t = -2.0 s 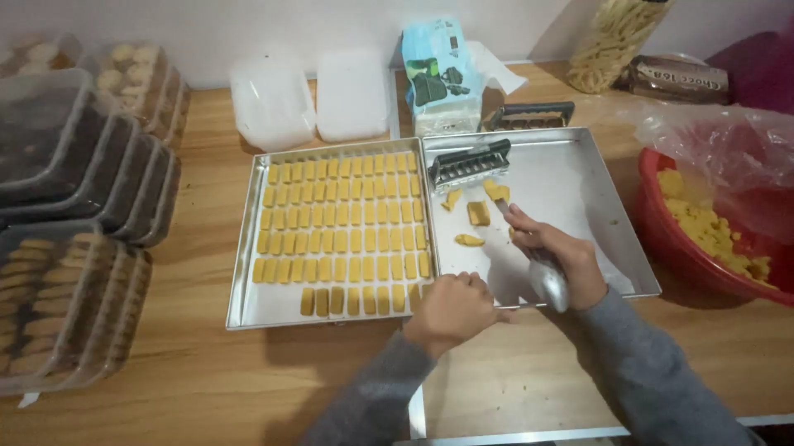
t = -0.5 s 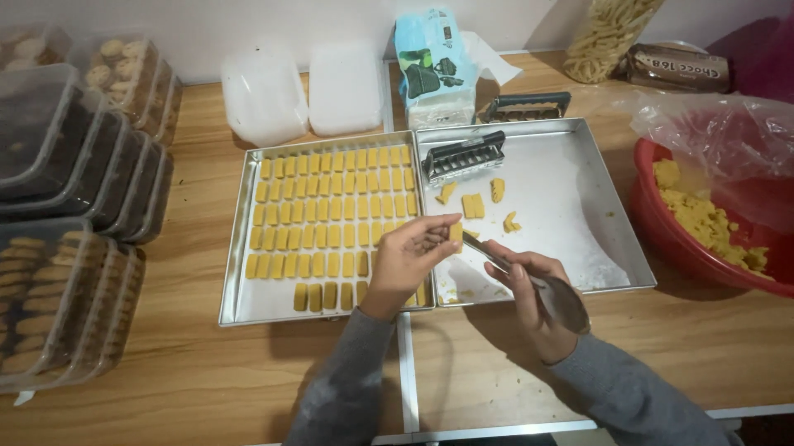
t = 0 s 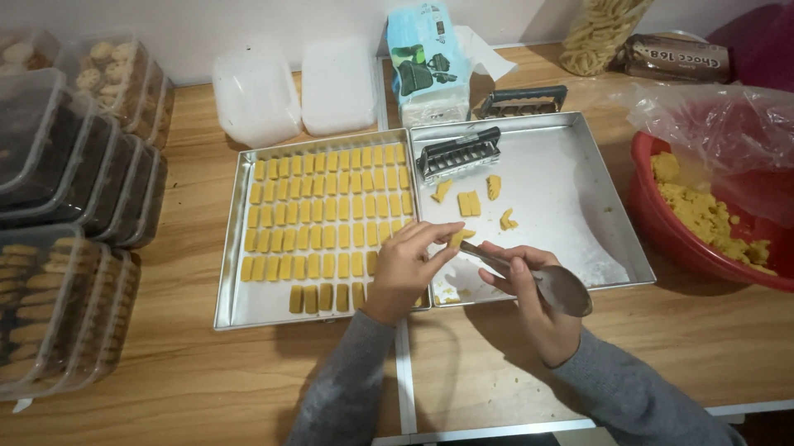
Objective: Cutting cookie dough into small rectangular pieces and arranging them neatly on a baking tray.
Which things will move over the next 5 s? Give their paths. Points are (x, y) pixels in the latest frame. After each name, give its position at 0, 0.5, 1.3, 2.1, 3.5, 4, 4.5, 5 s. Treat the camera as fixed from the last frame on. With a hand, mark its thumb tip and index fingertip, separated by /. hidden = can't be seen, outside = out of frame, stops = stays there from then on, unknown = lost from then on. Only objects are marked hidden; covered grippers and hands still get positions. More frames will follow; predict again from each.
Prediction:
metal spoon: (526, 274) (523, 277) (541, 245) (539, 240) (498, 281) (497, 281) (496, 289) (497, 289)
rectangular yellow dough piece: (457, 240) (454, 238) (454, 251) (460, 248) (442, 229) (445, 229) (443, 225) (441, 224)
left hand: (458, 252)/(462, 226) (457, 246)/(464, 224) (463, 259)/(462, 240) (464, 252)/(462, 238) (438, 229)/(433, 209) (432, 228)/(436, 212) (442, 235)/(432, 208) (428, 228)/(430, 207)
right hand: (517, 262)/(504, 255) (514, 265)/(500, 257) (542, 229)/(526, 228) (545, 226)/(526, 227) (501, 294)/(482, 265) (499, 292)/(477, 265) (495, 298)/(477, 264) (500, 302)/(480, 270)

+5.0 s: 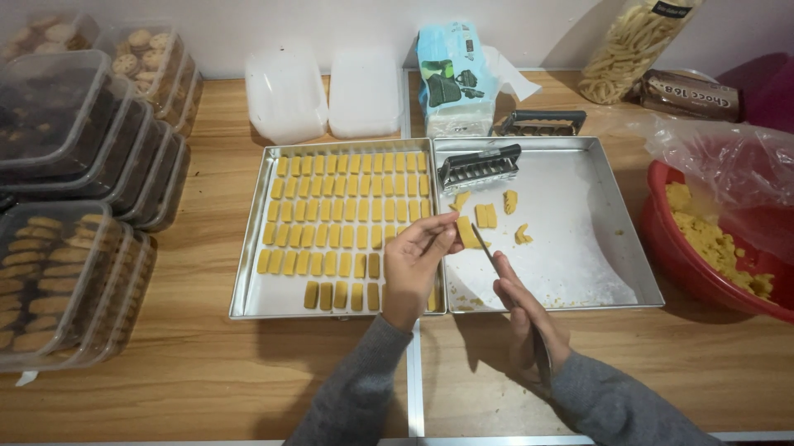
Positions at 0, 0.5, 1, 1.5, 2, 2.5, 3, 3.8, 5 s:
metal spoon: (516, 299) (519, 296) (536, 274) (535, 274) (534, 273) (536, 274) (539, 275) (537, 268) (543, 263)
rectangular yellow dough piece: (465, 232) (463, 231) (396, 221) (292, 275) (295, 298) (295, 300) (298, 298) (303, 297) (295, 295)
left hand: (453, 234)/(455, 215) (450, 230)/(453, 213) (388, 232)/(392, 207) (300, 276)/(303, 273) (297, 286)/(304, 286) (290, 290)/(302, 286) (280, 294)/(296, 286) (297, 292)/(307, 282) (289, 278)/(300, 272)
right hand: (518, 311)/(500, 279) (523, 304)/(505, 271) (539, 289)/(525, 273) (531, 276)/(522, 265) (529, 276)/(523, 265) (530, 277)/(524, 267) (533, 276)/(525, 267) (533, 274)/(527, 264) (539, 267)/(526, 253)

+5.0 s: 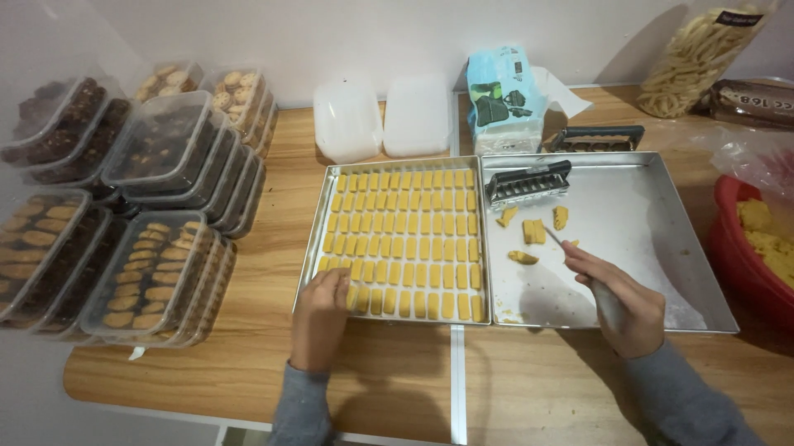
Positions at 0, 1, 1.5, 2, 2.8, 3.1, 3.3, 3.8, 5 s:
metal spoon: (587, 274) (573, 282) (570, 290) (561, 291) (564, 289) (556, 284) (560, 272) (560, 269) (556, 304)
rectangular yellow dough piece: (538, 232) (538, 232) (538, 232) (538, 232) (536, 227) (537, 225) (538, 221) (537, 210) (483, 247)
left hand: (342, 280)/(352, 276) (531, 318)/(521, 324) (515, 326)/(514, 328) (521, 322)/(521, 329) (527, 321)/(520, 330) (529, 326)/(517, 329) (523, 320)/(517, 331) (542, 330)/(523, 322) (481, 256)/(480, 238)
right hand: (583, 278)/(569, 263) (557, 319)/(565, 279) (557, 313)/(559, 285) (551, 311)/(553, 284) (548, 313)/(556, 285) (543, 316)/(547, 278) (564, 293)/(552, 262) (554, 281)/(542, 261) (543, 355)/(553, 315)

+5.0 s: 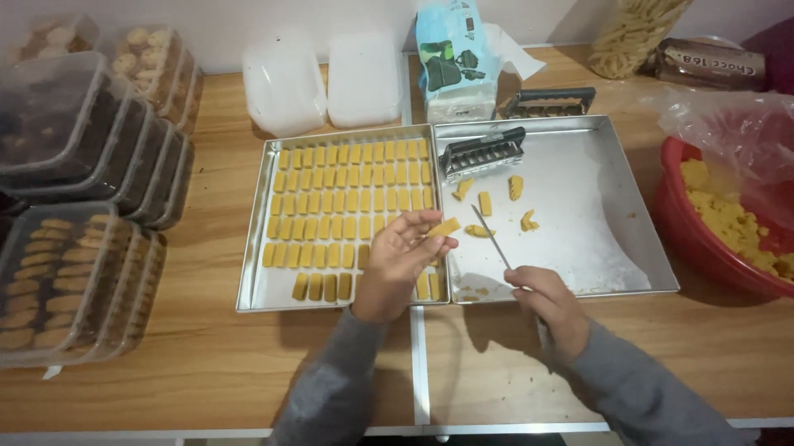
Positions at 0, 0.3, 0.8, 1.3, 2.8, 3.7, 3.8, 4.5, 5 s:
metal spoon: (517, 280) (490, 291) (487, 292) (465, 292) (489, 251) (494, 247) (492, 248) (507, 276) (541, 266)
rectangular yellow dough piece: (443, 229) (438, 223) (429, 226) (433, 227) (451, 238) (454, 239) (454, 239) (444, 233) (457, 242)
left hand: (441, 239)/(440, 219) (434, 234)/(438, 211) (420, 223)/(428, 211) (425, 227)/(433, 208) (444, 236)/(449, 217) (449, 238)/(453, 220) (448, 238)/(451, 219) (443, 235)/(435, 225) (459, 244)/(459, 232)
right hand: (506, 331)/(515, 292) (490, 319)/(487, 301) (490, 315)/(486, 302) (468, 324)/(465, 313) (470, 280)/(454, 266) (466, 272)/(453, 262) (467, 273)/(453, 264) (525, 289)/(521, 302) (554, 260)/(565, 271)

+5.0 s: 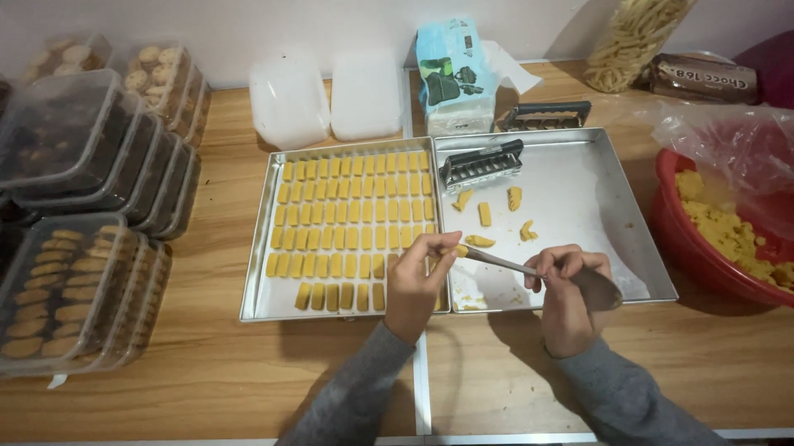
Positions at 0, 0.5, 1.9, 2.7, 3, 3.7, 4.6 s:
metal spoon: (540, 274) (540, 267) (547, 260) (508, 291) (507, 294) (502, 315) (532, 294)
rectangular yellow dough piece: (457, 250) (452, 247) (468, 259) (449, 243) (450, 243) (446, 239) (377, 234)
left hand: (458, 252)/(458, 241) (449, 248)/(454, 237) (462, 261)/(471, 252) (447, 247)/(446, 222) (449, 249)/(449, 225) (441, 247)/(440, 222) (376, 237)/(375, 220)
right hand: (552, 268)/(563, 279) (556, 260)/(573, 259) (564, 250)/(577, 244) (519, 315)/(520, 321) (518, 323)/(518, 331) (508, 343)/(516, 349) (555, 308)/(546, 318)

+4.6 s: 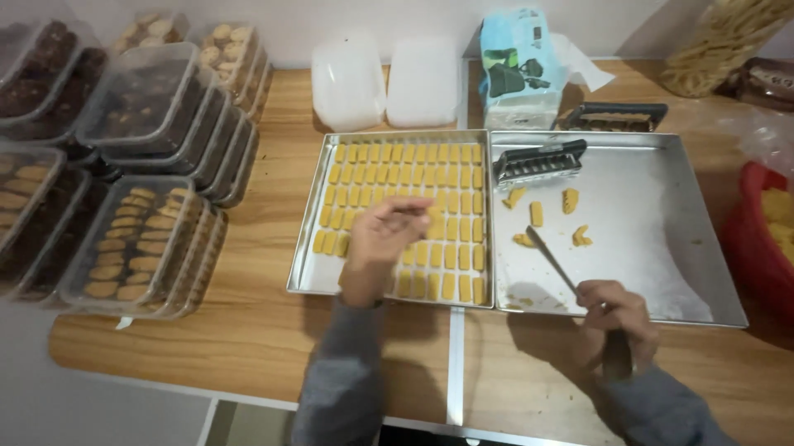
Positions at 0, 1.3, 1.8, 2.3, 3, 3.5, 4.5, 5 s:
metal spoon: (583, 299) (595, 282) (611, 254) (609, 255) (577, 282) (566, 278) (556, 258) (545, 259)
rectangular yellow dough piece: (433, 219) (332, 272) stops
rectangular yellow dough piece: (536, 214) (536, 214) (536, 214) (536, 214) (536, 214) (536, 214) (535, 203) (521, 200)
left hand: (429, 223)/(429, 206) (316, 270)/(335, 263) (319, 278)/(339, 266) (331, 281)/(341, 265) (453, 255)/(458, 253) (518, 305)/(519, 308) (516, 304)/(516, 310) (517, 264)/(518, 264)
right hand: (607, 316)/(596, 326) (618, 278)/(620, 297) (624, 254)/(618, 245) (620, 258)/(610, 246) (565, 293)/(557, 281) (558, 287)/(548, 281) (550, 273)/(539, 254) (539, 304)/(541, 281)

